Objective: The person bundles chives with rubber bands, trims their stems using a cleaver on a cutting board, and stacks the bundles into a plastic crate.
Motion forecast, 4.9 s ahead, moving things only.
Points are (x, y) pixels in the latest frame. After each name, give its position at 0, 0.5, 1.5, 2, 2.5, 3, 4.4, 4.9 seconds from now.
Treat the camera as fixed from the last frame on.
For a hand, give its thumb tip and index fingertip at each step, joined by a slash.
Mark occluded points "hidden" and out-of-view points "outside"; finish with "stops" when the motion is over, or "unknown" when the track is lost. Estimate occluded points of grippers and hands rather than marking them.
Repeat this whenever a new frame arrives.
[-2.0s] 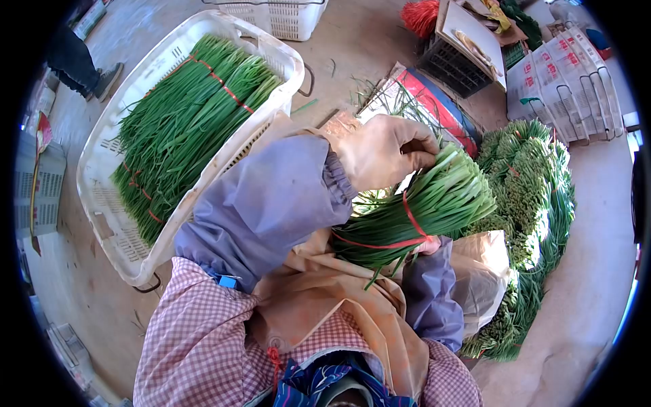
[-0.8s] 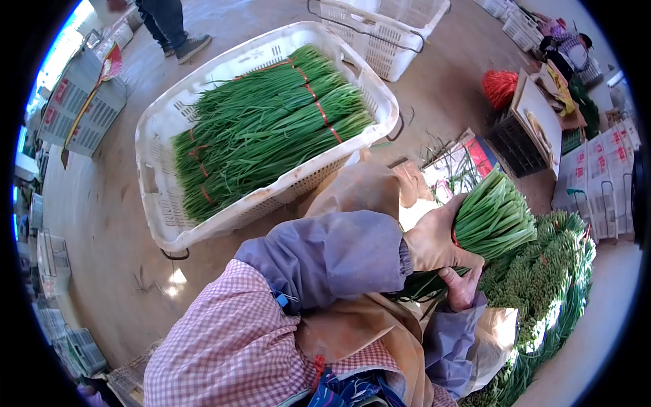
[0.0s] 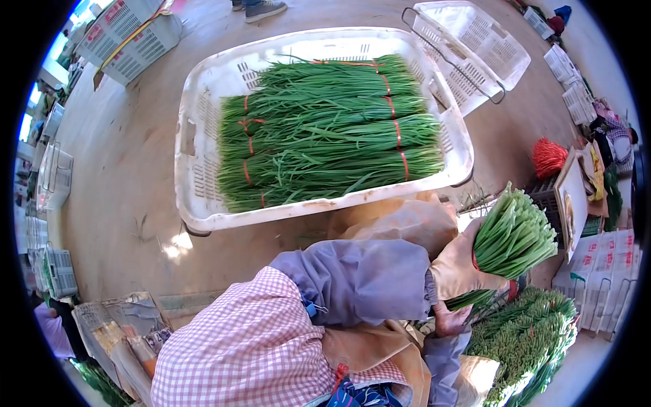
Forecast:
chive bundle tied with red band: (498, 249) (445, 162) (306, 185) (309, 178) (310, 181) (306, 183) (297, 183) hidden
left hand: (505, 286)/(498, 223) (412, 173)/(468, 124) (261, 212)/(273, 167) (262, 210)/(271, 163) (267, 210)/(271, 163) (265, 206)/(271, 164) (264, 209)/(273, 160) (282, 179)/(285, 149)
right hand: (434, 296)/(466, 279) (460, 250)/(492, 213) (475, 243)/(477, 232) (467, 268)/(466, 261) (364, 134)/(364, 133) (364, 116)/(365, 122) (474, 216)/(475, 212) (480, 367)/(479, 364)

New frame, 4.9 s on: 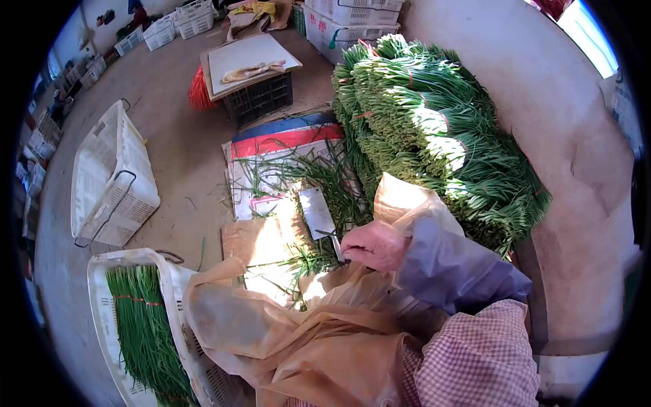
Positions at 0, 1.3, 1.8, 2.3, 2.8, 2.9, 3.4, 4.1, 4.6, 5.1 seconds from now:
leafy chive bundle tied with red band: hidden (329, 100) (202, 318) (195, 319) (208, 309) (209, 309) (213, 302) (214, 316) stops
left hand: (196, 390)/(176, 384) (224, 242)/(251, 239) (205, 395)/(204, 361) (216, 344)/(166, 300) (234, 339)/(186, 304) (233, 338)/(187, 303) (207, 316)/(190, 302) (192, 320)/(184, 308) (196, 318)/(187, 304) (199, 317)/(189, 306)
right hand: (345, 254)/(345, 251) (337, 120)/(328, 85) (242, 384)/(227, 396) (237, 338)/(225, 336) (214, 284)/(215, 281) (217, 281)/(220, 277) (233, 312)/(222, 300) (256, 330)/(250, 322) (246, 318)/(243, 311) (246, 328)/(239, 327)

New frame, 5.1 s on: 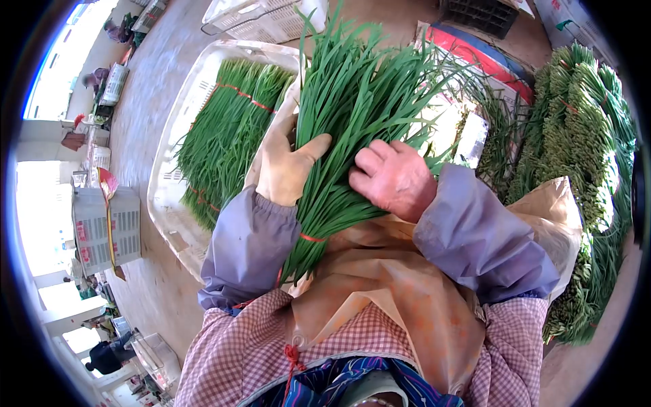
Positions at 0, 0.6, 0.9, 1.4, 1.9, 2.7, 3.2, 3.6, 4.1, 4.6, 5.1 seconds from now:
leafy chive bundle tied with red band: (341, 151) (352, 147) (355, 149) (358, 149) (361, 152) (366, 125) (352, 147) (347, 149) (351, 151) stops
left hand: (325, 137)/(319, 121) (330, 140)/(326, 121) (329, 139)/(325, 121) (333, 141)/(324, 119) (336, 142)/(324, 119) (352, 147)/(334, 110) (335, 143)/(324, 118) (330, 142)/(321, 115) (327, 144)/(295, 98) (326, 152)/(333, 140) (334, 159)/(323, 117)
right hand: (367, 186)/(361, 179) (364, 194)/(355, 185) (400, 156)/(401, 153) (426, 126)/(422, 122) (492, 111)/(492, 106) (360, 185)/(359, 153) (370, 208)/(372, 179) (359, 203)/(368, 182) (350, 199)/(364, 154) (352, 201)/(368, 160) (362, 200)/(370, 161)

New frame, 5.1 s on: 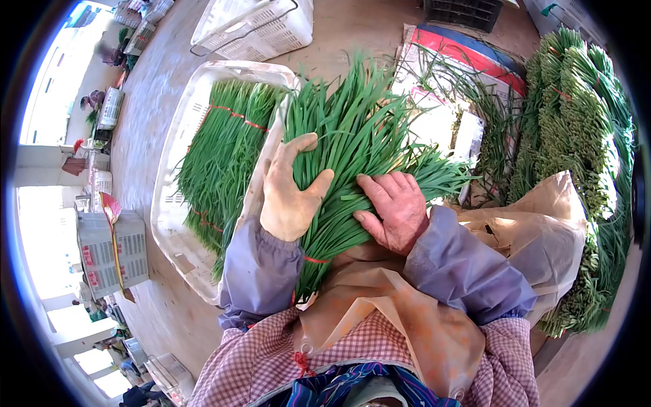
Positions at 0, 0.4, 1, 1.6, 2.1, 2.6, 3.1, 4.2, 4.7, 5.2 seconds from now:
leafy chive bundle tied with red band: (344, 171) (347, 169) (344, 177) (345, 176) (345, 171) (344, 171) (345, 180) (367, 176) (358, 179) (360, 173)
left hand: (327, 178)/(312, 137) (333, 180)/(318, 135) (326, 180)/(311, 136) (328, 182)/(316, 137) (324, 180)/(313, 140) (323, 183)/(311, 141) (327, 182)/(317, 144) (330, 182)/(324, 139) stops
right hand: (357, 216)/(363, 176) (362, 188)/(357, 168) (364, 185)/(362, 172) (353, 189)/(352, 180) (345, 188)/(349, 188) (339, 203)/(341, 197) (351, 182)/(352, 173) (411, 129)/(409, 116) (373, 155)/(372, 147) (367, 118)/(364, 112)

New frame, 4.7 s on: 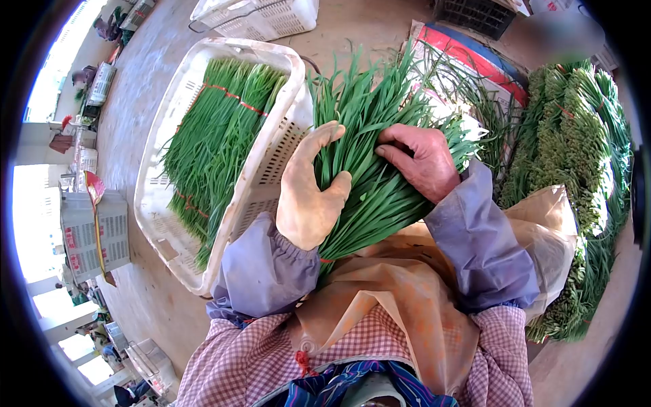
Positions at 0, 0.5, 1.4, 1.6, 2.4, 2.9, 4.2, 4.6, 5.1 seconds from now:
leafy chive bundle tied with red band: (366, 175) (371, 169) (379, 166) (376, 157) (360, 169) (407, 181) (426, 188) (430, 184) (424, 181)
left hand: (335, 178)/(334, 130) (344, 178)/(338, 129) (358, 177)/(339, 119) (355, 173)/(319, 108) (340, 165)/(327, 109) (365, 268)/(396, 227) (371, 172)/(377, 136) (370, 170)/(378, 134) (370, 181)/(379, 146)
right hand: (383, 151)/(383, 143) (386, 112)/(383, 106) (388, 134)/(397, 125) (378, 204)/(384, 187) (371, 242)/(385, 174) (406, 204)/(411, 158) (493, 207)/(485, 215) (490, 204)/(489, 193) (487, 188)/(481, 190)

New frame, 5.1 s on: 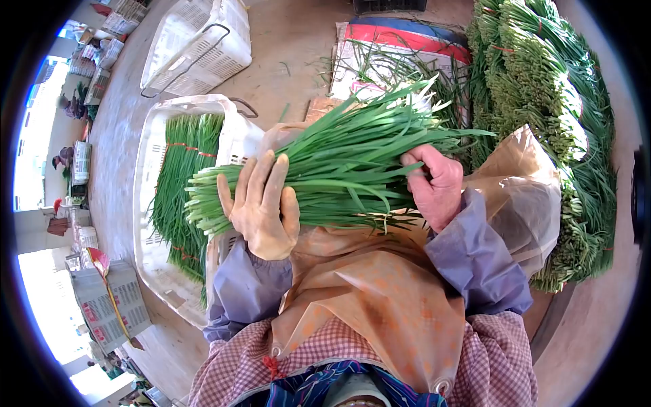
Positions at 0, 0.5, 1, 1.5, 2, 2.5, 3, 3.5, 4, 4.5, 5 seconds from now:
leafy chive bundle tied with red band: (336, 173) (341, 179) (340, 178) (343, 180) (343, 183) (346, 181) (340, 183) (333, 184) (328, 186) (318, 194) (288, 204)
left hand: (286, 189)/(281, 158) (286, 200)/(288, 173) (287, 205)/(290, 180) (284, 209)/(287, 185) (282, 213)/(286, 189) (281, 212)/(284, 188) (293, 211)/(297, 189) (288, 212)/(295, 190) (286, 215)/(292, 193) (302, 240)/(320, 229) (286, 277)/(289, 270)
right hand: (410, 156)/(406, 160) (490, 148)/(481, 147) (434, 160)/(441, 162) (413, 196)/(416, 188) (469, 158)/(464, 146) (433, 154)/(430, 147) (439, 146)/(438, 146) (445, 161)/(442, 160) (479, 141)/(477, 134) (444, 172)/(445, 154) (326, 229)/(301, 166)

